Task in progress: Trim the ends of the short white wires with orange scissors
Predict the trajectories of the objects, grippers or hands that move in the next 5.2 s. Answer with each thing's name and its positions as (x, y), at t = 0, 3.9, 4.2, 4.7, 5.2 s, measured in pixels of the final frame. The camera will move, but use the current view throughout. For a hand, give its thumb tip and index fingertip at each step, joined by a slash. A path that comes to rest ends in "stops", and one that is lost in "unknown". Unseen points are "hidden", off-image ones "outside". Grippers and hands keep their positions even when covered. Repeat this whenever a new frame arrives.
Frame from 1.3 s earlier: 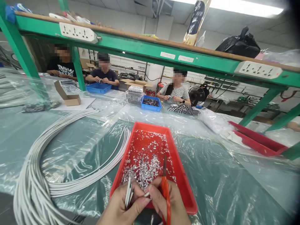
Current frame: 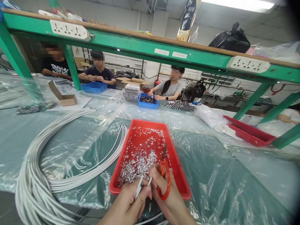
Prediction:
bunch of short white wires: (140, 187) (130, 184) (129, 188) (130, 189) (128, 191)
left hand: (151, 186)/(150, 199) (142, 183)/(136, 193) (145, 191)/(139, 193) (140, 193)/(143, 201) (141, 192)/(143, 199)

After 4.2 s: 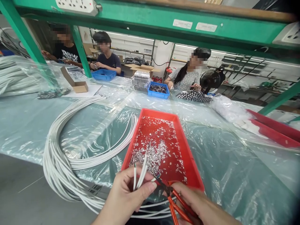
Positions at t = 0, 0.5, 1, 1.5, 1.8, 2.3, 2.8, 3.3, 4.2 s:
orange-handled scissors: hidden hidden hidden (177, 185) (180, 182) (176, 174) (172, 153) (166, 157) (173, 173)
bunch of short white wires: (141, 177) (142, 178) (140, 180) (141, 173) (145, 174) (144, 166) (147, 158) (143, 159) (144, 159)
left hand: (157, 182)/(151, 183) (153, 184)/(155, 192) (154, 183)/(155, 190) (152, 175)/(152, 181) (157, 176)/(159, 184) (155, 168)/(156, 169) (159, 161)/(158, 170) (156, 156)/(155, 156) (157, 159)/(155, 161)

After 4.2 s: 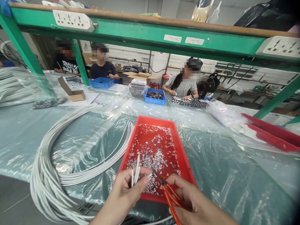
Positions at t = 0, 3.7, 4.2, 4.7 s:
bunch of short white wires: (136, 174) hidden hidden (134, 185)

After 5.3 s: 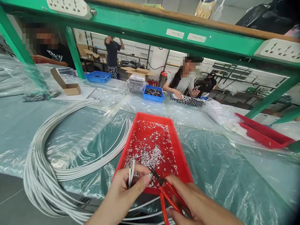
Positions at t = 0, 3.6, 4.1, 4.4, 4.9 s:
orange-handled scissors: (163, 186) (183, 187) (188, 175) (192, 166) (172, 171)
bunch of short white wires: (132, 175) hidden hidden hidden (142, 172)
right hand: (172, 208)/(160, 188) (167, 208)/(168, 200) unknown

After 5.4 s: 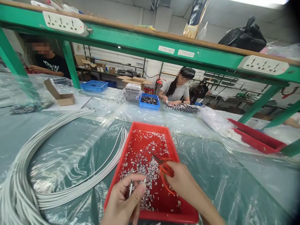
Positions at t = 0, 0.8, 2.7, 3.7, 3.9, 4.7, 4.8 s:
orange-handled scissors: (163, 167) (162, 192) (183, 191) (169, 218) (170, 219) (177, 205) (179, 202)
bunch of short white wires: (134, 187) (133, 188) (144, 207) (146, 209) (146, 214) (151, 196) (152, 193)
left hand: (146, 182)/(146, 182) (149, 182)/(149, 184) (150, 203)/(162, 191) (148, 202)/(150, 212) (148, 201)/(149, 224) (154, 191)/(150, 210) (155, 189)/(152, 207)
right hand: (160, 174)/(163, 177) (174, 215)/(161, 202) (190, 224)/(175, 178) outside/(167, 224) outside (156, 193)/(156, 197) (157, 190)/(158, 195)

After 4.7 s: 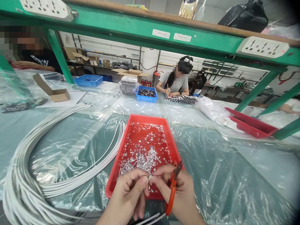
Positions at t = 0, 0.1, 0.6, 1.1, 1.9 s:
orange-handled scissors: (173, 185) (174, 182) (175, 162) (165, 155) (172, 165)
bunch of short white wires: (148, 179) (149, 176) (150, 166) (152, 168) (146, 169)
left hand: (151, 174)/(148, 191) (152, 173)/(150, 188) (151, 167)/(153, 169) (155, 168)/(154, 173) (150, 167)/(150, 175)
right hand: (153, 176)/(154, 180) (154, 174)/(154, 178) (155, 160)/(155, 166) (156, 152)/(164, 170) (150, 171)/(155, 167)

